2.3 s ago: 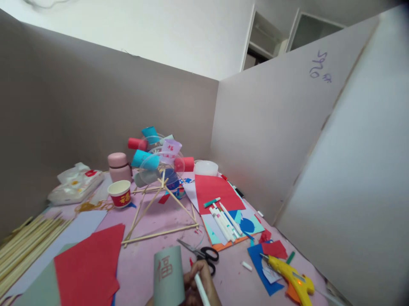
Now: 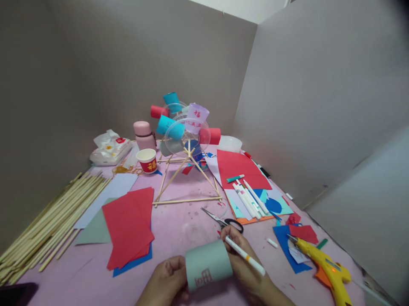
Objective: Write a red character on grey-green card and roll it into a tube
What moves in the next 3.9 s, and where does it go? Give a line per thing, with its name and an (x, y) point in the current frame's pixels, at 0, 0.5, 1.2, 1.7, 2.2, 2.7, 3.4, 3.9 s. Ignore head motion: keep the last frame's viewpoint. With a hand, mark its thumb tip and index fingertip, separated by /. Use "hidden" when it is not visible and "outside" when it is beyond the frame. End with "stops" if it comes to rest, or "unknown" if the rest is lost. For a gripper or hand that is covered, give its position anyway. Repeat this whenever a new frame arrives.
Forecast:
grey-green card tube with red character: (208, 265) (214, 252) (211, 252) (203, 278) (206, 277) (209, 274) (209, 267) (206, 259)
white marker with yellow band: (244, 254) (244, 248) (243, 248) (237, 276) (246, 270) (245, 259) (246, 252) (243, 251)
left hand: (199, 264)/(196, 278) (196, 276)/(192, 254) (188, 256)/(192, 257) (196, 269)/(194, 269) (194, 269)/(194, 266) (192, 261)/(186, 283) (193, 264)/(192, 283) (197, 264)/(194, 286)
right hand: (221, 261)/(224, 244) (213, 254)/(219, 250) (212, 270)/(215, 254) (216, 269)/(219, 258) (221, 265)/(223, 252) (214, 261)/(223, 246) (214, 260)/(225, 243) (216, 260)/(223, 246)

